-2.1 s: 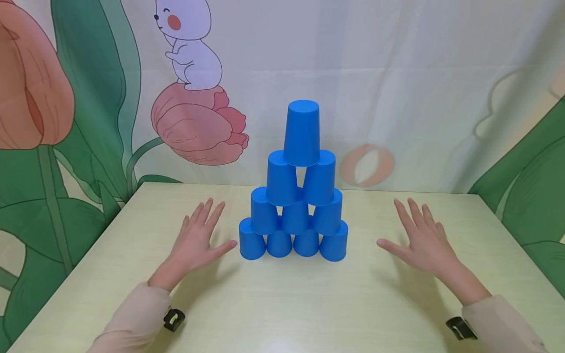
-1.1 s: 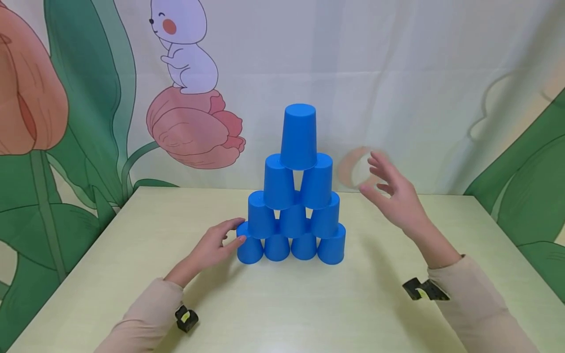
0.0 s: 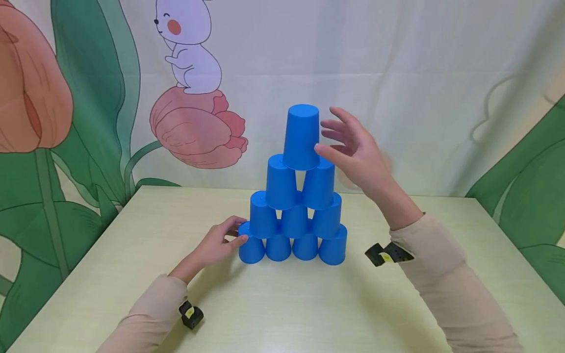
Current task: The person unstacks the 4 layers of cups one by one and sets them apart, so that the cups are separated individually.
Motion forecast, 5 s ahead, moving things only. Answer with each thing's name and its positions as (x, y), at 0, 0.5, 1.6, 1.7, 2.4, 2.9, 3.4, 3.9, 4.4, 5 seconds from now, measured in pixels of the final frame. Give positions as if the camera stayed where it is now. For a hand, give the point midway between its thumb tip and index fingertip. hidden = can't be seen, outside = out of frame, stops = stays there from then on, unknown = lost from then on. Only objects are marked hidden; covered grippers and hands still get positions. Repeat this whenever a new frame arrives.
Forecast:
blue plastic cup: (302, 137) (302, 138) (353, 147) (360, 152) (386, 188) (383, 209) (380, 221) (375, 231) (373, 240) (372, 243)
right hand: (320, 131) (302, 129) (355, 133) (360, 139) (382, 176) (379, 197) (375, 208) (369, 218) (367, 226) (369, 204)

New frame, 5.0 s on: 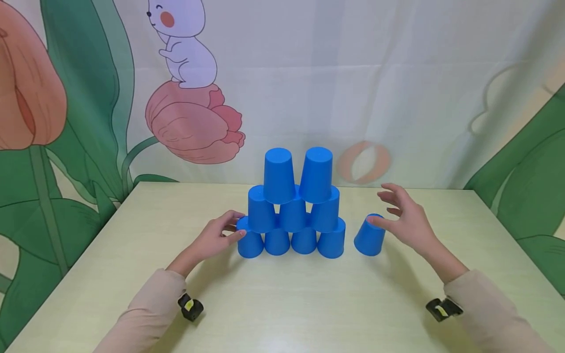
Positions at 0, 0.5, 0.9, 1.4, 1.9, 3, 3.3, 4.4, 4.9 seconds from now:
blue plastic cup: (316, 175) (316, 175) (316, 175) (317, 175) (317, 175) (354, 185) (366, 190) (406, 216) (412, 225)
right hand: (367, 198) (357, 177) (343, 169) (322, 169) (315, 171) (350, 181) (361, 186) (399, 210) (405, 217)

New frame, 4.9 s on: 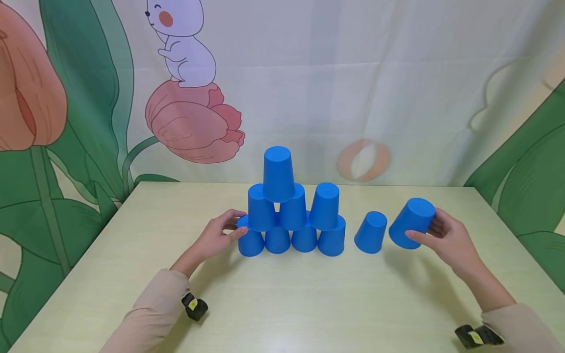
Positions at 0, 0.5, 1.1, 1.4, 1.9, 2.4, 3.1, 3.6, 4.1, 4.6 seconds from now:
blue plastic cup: (411, 223) (408, 227) (401, 236) (398, 239) stops
right hand: (405, 214) (399, 218) (392, 226) (391, 230) (401, 213) (393, 200) (365, 181) (343, 167) (320, 163) (298, 163)

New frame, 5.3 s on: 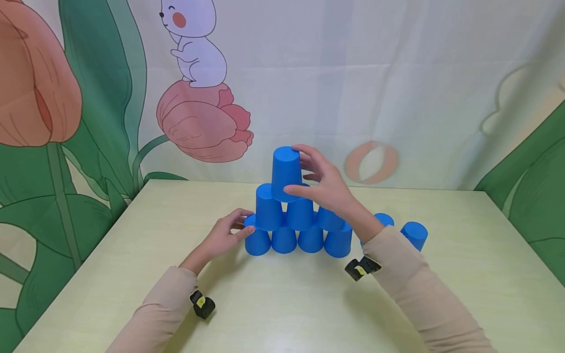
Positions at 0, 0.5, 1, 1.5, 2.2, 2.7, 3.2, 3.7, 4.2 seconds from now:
blue plastic cup: (286, 174) (287, 173) (295, 176) (308, 183) (342, 195) (370, 198) (397, 201) (424, 204) (444, 210)
right hand: (289, 167) (288, 167) (297, 170) (312, 177) (345, 187) (370, 191) (395, 195) (420, 198) (435, 202)

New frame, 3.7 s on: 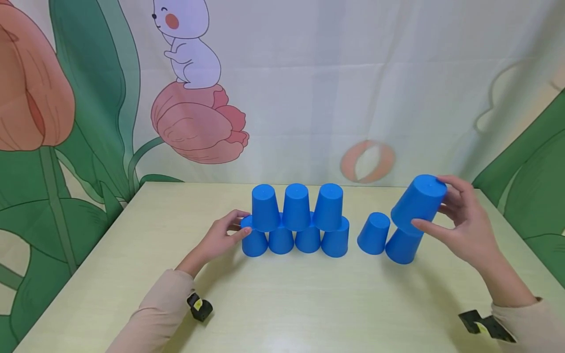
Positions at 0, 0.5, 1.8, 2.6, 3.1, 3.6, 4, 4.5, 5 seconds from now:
blue plastic cup: (418, 203) (440, 208) (437, 241) (434, 250) stops
right hand: (415, 197) (430, 200) (428, 229) (433, 216) (421, 205) (394, 194) (372, 188) (353, 186) (336, 188)

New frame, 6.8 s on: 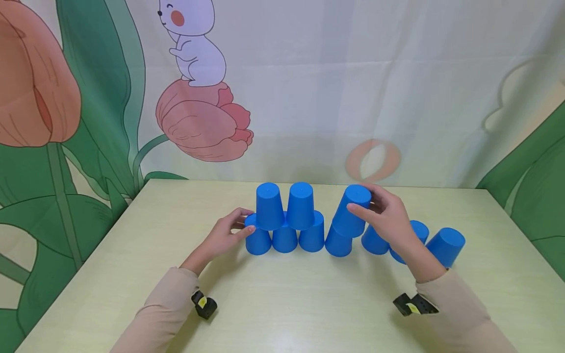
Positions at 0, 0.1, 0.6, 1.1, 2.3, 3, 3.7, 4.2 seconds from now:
blue plastic cup: (351, 211) (355, 212) (370, 219) (383, 227) (433, 239) (470, 239) (499, 242) (489, 250)
right hand: (347, 192) (350, 193) (365, 199) (377, 206) (426, 218) (460, 217) (491, 220) (479, 229)

